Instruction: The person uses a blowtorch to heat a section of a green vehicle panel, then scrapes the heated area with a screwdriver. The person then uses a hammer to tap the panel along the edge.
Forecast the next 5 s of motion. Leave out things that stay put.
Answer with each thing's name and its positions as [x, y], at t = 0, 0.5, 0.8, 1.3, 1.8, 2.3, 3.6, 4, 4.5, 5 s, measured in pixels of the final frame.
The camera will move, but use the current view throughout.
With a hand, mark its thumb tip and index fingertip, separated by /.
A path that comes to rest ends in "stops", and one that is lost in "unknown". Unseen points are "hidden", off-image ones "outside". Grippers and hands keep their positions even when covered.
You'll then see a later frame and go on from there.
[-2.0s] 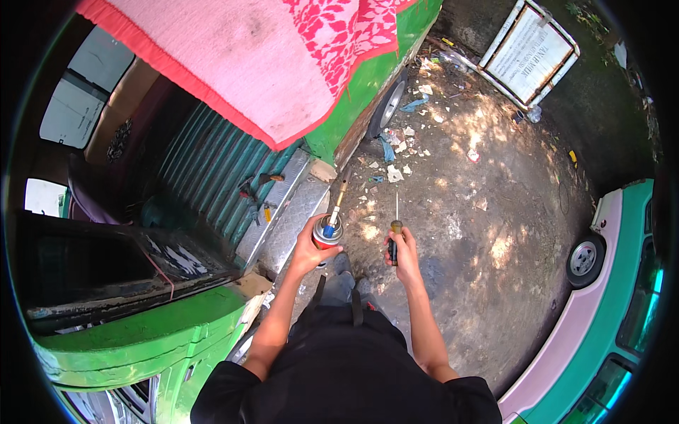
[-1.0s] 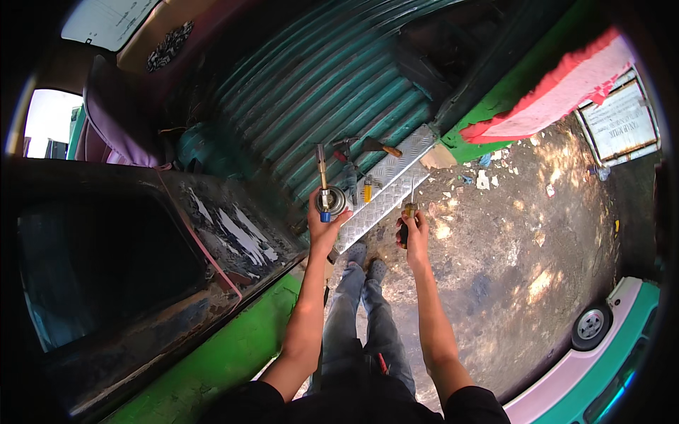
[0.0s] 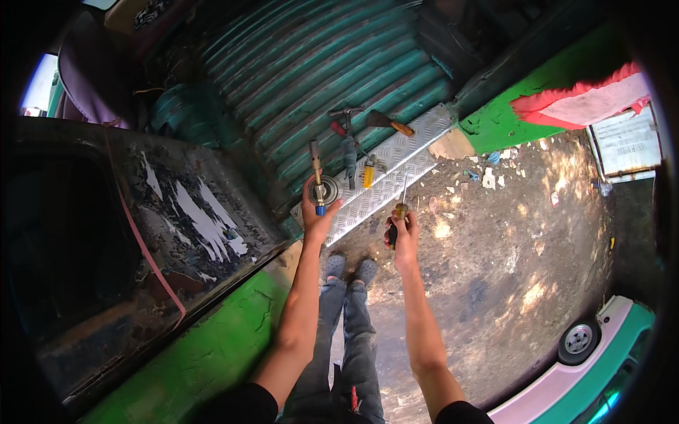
yellow and black screwdriver: [401, 210] [421, 215] [494, 254] [553, 293] [566, 226] [574, 173] [542, 119] [543, 120] [549, 116] [553, 116]
left hand: [343, 203]/[319, 175] [355, 238]/[323, 217] [424, 248]/[418, 224] [536, 264]/[542, 248] [559, 191]/[560, 182] [571, 144]/[568, 138] [548, 124]/[545, 125] [551, 120]/[546, 121] stops
right hand: [395, 215]/[396, 217] [413, 220]/[414, 221] [486, 259]/[485, 256] [548, 296]/[544, 293] [565, 230]/[559, 226] [576, 178]/[572, 175] [543, 123]/[541, 125] [544, 122]/[542, 125] [550, 120]/[550, 122] [554, 118]/[554, 120]

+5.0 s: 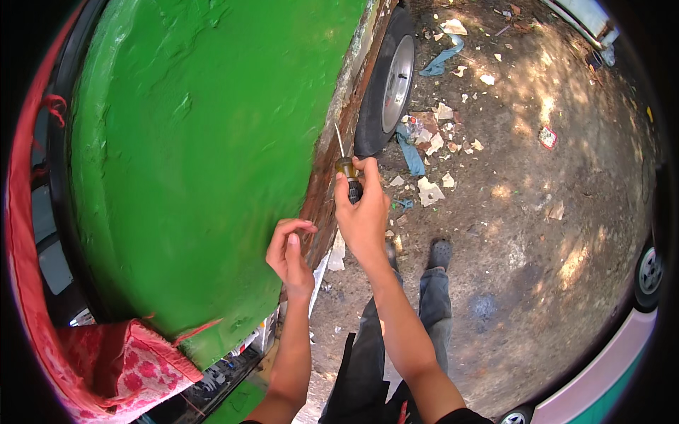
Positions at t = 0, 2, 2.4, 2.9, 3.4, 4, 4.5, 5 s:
yellow and black screwdriver: [345, 164] [339, 181] [344, 166] [339, 170] [338, 170] [340, 173] [343, 158] [339, 175]
right hand: [342, 175]/[355, 166] [340, 186]/[352, 180] [342, 174]/[355, 169] [337, 181]/[350, 174] [336, 182]/[349, 175] [338, 184]/[351, 176] [340, 166]/[353, 157] [334, 185]/[346, 174]

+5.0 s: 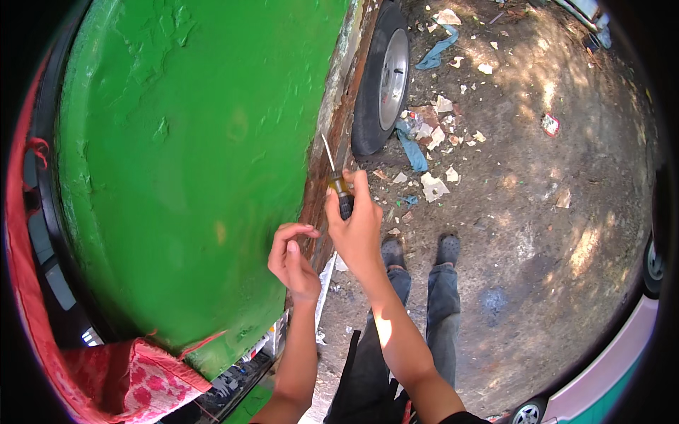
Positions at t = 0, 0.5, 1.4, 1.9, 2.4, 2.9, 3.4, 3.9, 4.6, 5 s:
right hand: [332, 189]/[344, 176] [328, 203]/[340, 189] [328, 203]/[341, 191] [327, 199]/[340, 186] [327, 194]/[341, 183] [338, 180]/[352, 172] [341, 189]/[349, 182] [342, 191]/[351, 179] [348, 192]/[357, 186] [349, 190]/[358, 180]

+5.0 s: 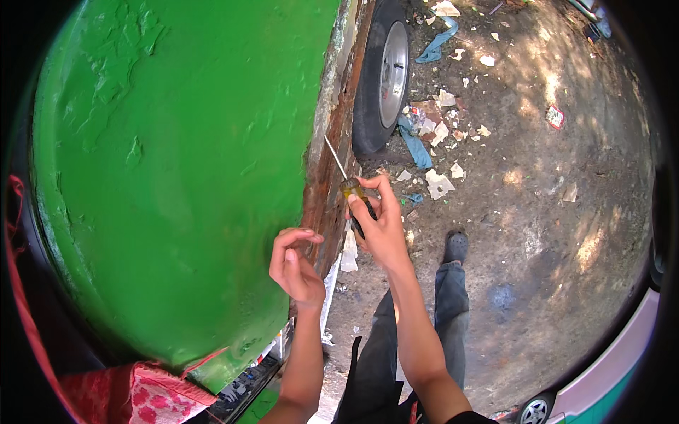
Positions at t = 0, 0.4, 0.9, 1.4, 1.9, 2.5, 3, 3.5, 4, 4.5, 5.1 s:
yellow and black screwdriver: [350, 185] [356, 182] [351, 183] [351, 182] [350, 185] [350, 187] [348, 182] [348, 184] [355, 164] [352, 185] [353, 180]
left hand: [287, 249]/[305, 232] [294, 247]/[311, 228] [294, 247]/[310, 229] [296, 242]/[313, 225] [299, 245]/[317, 228] [296, 239]/[312, 222] [297, 247]/[314, 229] [299, 243]/[315, 225] stops
right hand: [352, 195]/[361, 184] [356, 194]/[364, 182] [354, 191]/[361, 179] [352, 190]/[362, 181] [349, 192]/[358, 182] [351, 199]/[357, 187] [347, 193]/[356, 185] [347, 198]/[357, 191] [354, 177]/[361, 174] [353, 196]/[361, 186] [354, 191]/[361, 180]

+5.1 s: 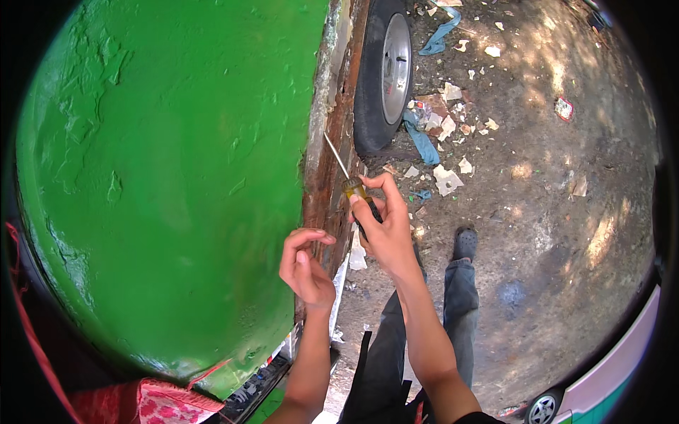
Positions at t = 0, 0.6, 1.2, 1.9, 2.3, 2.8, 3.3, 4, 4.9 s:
yellow and black screwdriver: [352, 185] [351, 188] [349, 192] [351, 180] [352, 184] [352, 184] [360, 190] [355, 169] [356, 184]
right hand: [353, 197]/[361, 185] [350, 202]/[360, 193] [349, 204]/[359, 195] [353, 197]/[362, 189] [351, 202]/[361, 194] [351, 201]/[359, 190] [357, 215]/[366, 192] [356, 186]/[362, 178] [358, 201]/[363, 192]

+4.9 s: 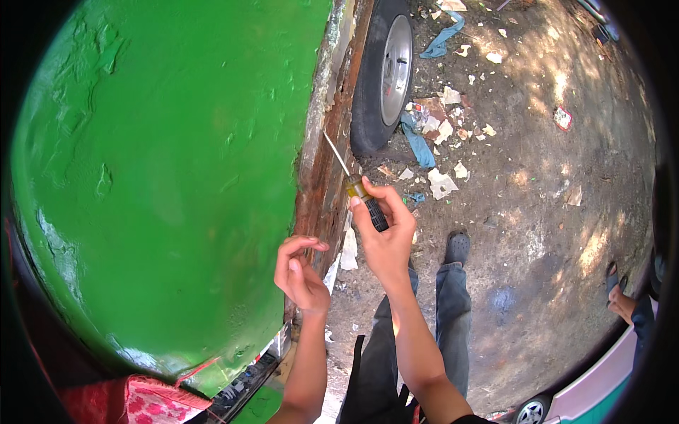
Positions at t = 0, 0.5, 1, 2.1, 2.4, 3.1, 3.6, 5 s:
yellow and black screwdriver: [353, 182] [405, 178] [467, 145] [379, 67] [359, 59] [344, 60] [345, 65] [351, 62]
left hand: [292, 256]/[310, 236] [306, 258]/[323, 237] [390, 278]/[401, 248] [398, 249]/[395, 217] [431, 214]/[416, 192] [441, 193]/[427, 170] [423, 179]/[406, 155] [414, 196]/[401, 166]
right hand: [355, 200]/[360, 191] [409, 197]/[415, 184] [484, 155]/[476, 148] [411, 65]/[382, 55] [382, 47]/[345, 56] [359, 50]/[328, 57] [364, 55]/[332, 63] [370, 54]/[342, 58]

